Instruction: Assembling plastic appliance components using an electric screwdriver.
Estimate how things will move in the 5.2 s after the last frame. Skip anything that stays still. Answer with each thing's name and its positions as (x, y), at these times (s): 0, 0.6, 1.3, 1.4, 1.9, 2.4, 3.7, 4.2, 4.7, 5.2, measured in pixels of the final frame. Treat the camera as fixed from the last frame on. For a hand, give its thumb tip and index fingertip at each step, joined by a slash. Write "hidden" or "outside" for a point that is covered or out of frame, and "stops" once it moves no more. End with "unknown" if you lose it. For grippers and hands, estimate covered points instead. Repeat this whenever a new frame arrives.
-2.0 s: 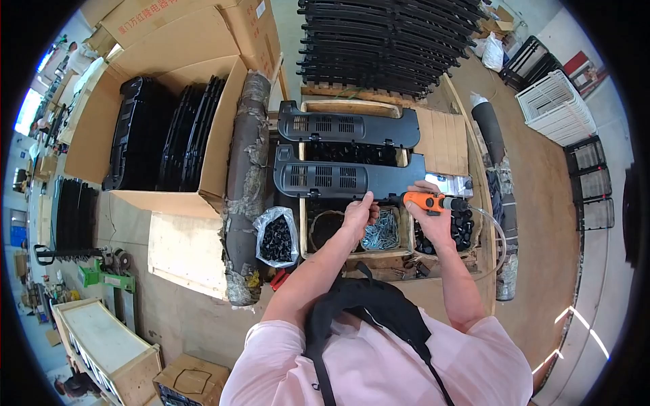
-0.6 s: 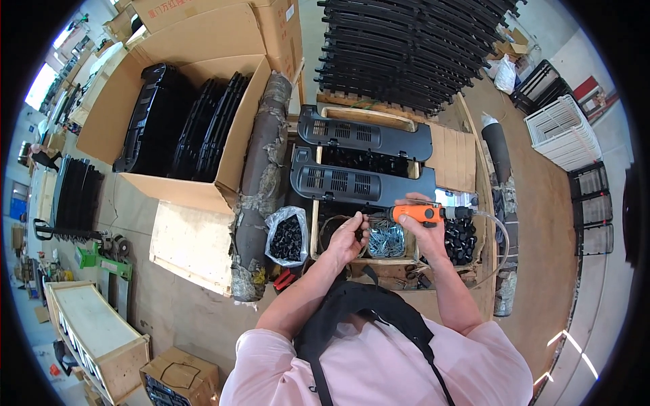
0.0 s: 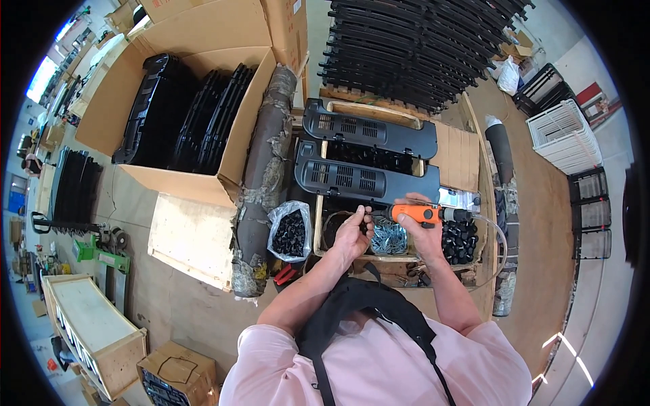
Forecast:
orange power screwdriver: (417, 214) (389, 189) (365, 187) (362, 188) (398, 186) (394, 199) (389, 197) (367, 182) (348, 184) (376, 175)
black vented plastic panel: (368, 182) (361, 180) stops
left hand: (360, 205)/(369, 210) (331, 194)/(350, 206) (334, 189)/(349, 202) (334, 188)/(349, 202) (334, 201)/(349, 205) (344, 209)/(351, 211) (339, 202)/(350, 206) (340, 193)/(353, 201) (341, 191)/(352, 202) (341, 188)/(351, 201)
right hand: (402, 217)/(408, 196) (371, 195)/(376, 174) (349, 198)/(351, 180) (349, 199)/(348, 181) (377, 196)/(380, 170) (379, 207)/(383, 184) (372, 206)/(376, 182) (350, 191)/(353, 168) (335, 195)/(335, 179) (356, 185)/(358, 159)

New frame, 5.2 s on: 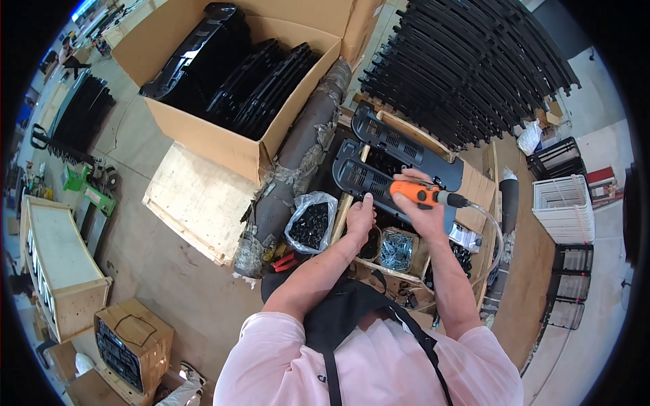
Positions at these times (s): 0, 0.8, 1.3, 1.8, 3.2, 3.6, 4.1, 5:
orange power screwdriver: (417, 193) (432, 216) (451, 222) (464, 211) (475, 194) (465, 186) (482, 200) (471, 201)
black vented plastic panel: (388, 190) (387, 214) (389, 229) stops
left hand: (368, 195)/(374, 210) (379, 210)/(383, 218) (399, 201)/(402, 203) (408, 181)/(415, 187) (429, 182)/(422, 191) (426, 181)/(420, 189) (417, 184)/(421, 190) (416, 184)/(422, 189)
right hand: (397, 196)/(405, 173) (420, 216)/(431, 200) (438, 219)/(449, 204) (453, 205)/(461, 192) (462, 190)/(470, 181) (453, 186)/(458, 176) (469, 194)/(477, 184) (462, 197)/(468, 186)

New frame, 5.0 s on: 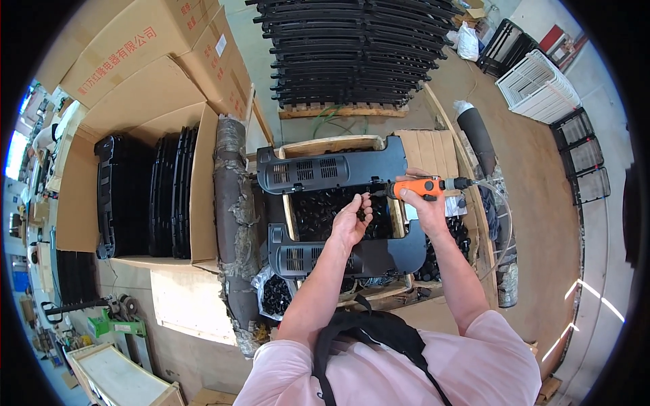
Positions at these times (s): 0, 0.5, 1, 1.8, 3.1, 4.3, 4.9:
orange power screwdriver: (418, 188) (418, 187) (416, 175) (393, 165) (376, 182) (338, 170) (317, 172)
left hand: (358, 195)/(367, 194) (360, 192)/(369, 192) (354, 187)/(369, 193) (350, 179)/(360, 190) (320, 196)/(329, 195) (299, 182)/(321, 191) (301, 182)/(320, 192)
right hand: (404, 193)/(408, 172) (403, 191)/(407, 171) (400, 178)/(406, 159) (379, 176)/(380, 162) (361, 189)/(364, 167) (320, 180)/(322, 159) (308, 186)/(304, 168)

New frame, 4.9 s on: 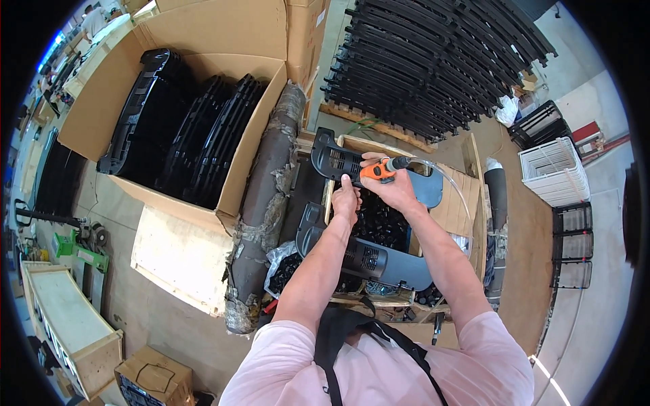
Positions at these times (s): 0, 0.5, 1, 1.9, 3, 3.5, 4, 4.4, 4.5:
orange power screwdriver: (379, 171) (410, 183) (410, 185) (397, 182) (365, 165) (359, 165) (441, 264) (429, 324) (419, 323)
left hand: (344, 175)/(357, 191) (355, 195)/(361, 194) (353, 189)/(359, 189) (344, 182)/(358, 180) (350, 176)/(361, 189) (349, 173)/(358, 191) (352, 258)/(353, 267) (353, 291)/(346, 281) (364, 302)/(365, 287)
right hand: (366, 180)/(367, 163) (392, 186)/(398, 165) (393, 189)/(399, 169) (380, 187)/(385, 166) (352, 175)/(353, 164) (349, 179)/(347, 156) (430, 270)/(436, 246) (423, 324)/(425, 311) (416, 321)/(414, 313)

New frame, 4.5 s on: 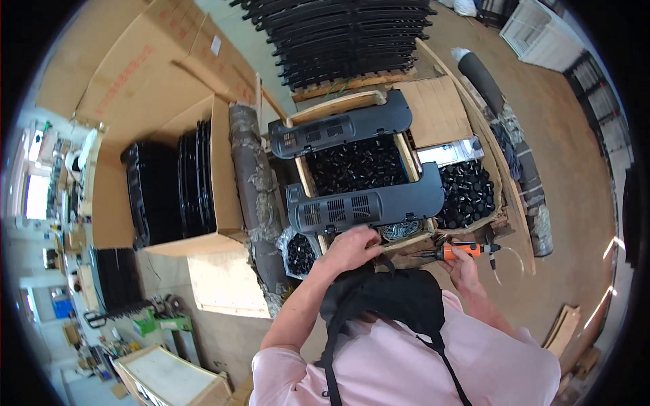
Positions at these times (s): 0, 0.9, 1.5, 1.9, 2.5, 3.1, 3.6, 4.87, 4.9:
orange power screwdriver: (460, 251) (420, 248) stops
black vented plastic panel: (366, 207) (343, 131) (335, 130) (271, 176) (259, 201) (239, 266) (194, 154) (203, 169) (204, 168)
black vented plastic panel: (340, 129) (342, 123) (329, 127) (258, 186) (251, 207) (242, 271) (195, 156) (207, 168) (208, 167)
left hand: (378, 252)/(376, 237) (334, 154)/(333, 113) (340, 163)/(314, 114) (282, 223)/(285, 176) (233, 245)/(257, 213) (237, 252)/(232, 246) (175, 163)/(181, 168) (210, 182)/(204, 172) (211, 182)/(204, 172)
right hand: (453, 249)/(450, 242) (422, 258)/(421, 262) (407, 235)/(404, 235) (359, 229)/(349, 216) (297, 237)/(298, 225) (269, 248)/(259, 237) (309, 260)/(307, 248) (333, 275)/(338, 265) (335, 275)/(339, 265)

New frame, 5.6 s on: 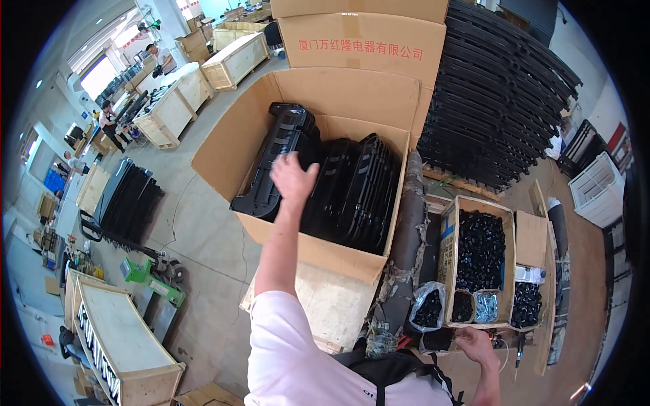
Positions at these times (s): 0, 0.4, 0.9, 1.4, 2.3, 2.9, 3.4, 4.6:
black vented plastic panel: (274, 157) (275, 156) (370, 186) (472, 259) (482, 238) (485, 229) stops
black vented plastic panel: hidden (279, 161) (376, 190) (471, 266) (480, 268) stops
left hand: (318, 170)/(295, 156) (288, 176)/(264, 159) (375, 234)/(376, 214) (478, 311)/(473, 295) (470, 295)/(463, 293) (464, 282)/(461, 280) (468, 285)/(464, 275) (451, 266)/(453, 267)
right hand: (458, 342)/(459, 335) (455, 343)/(455, 336) (449, 295)/(455, 262) (481, 297)/(483, 249) (490, 260)/(484, 228) (498, 248)/(501, 226) (509, 329)/(507, 323) (500, 324)/(497, 318)

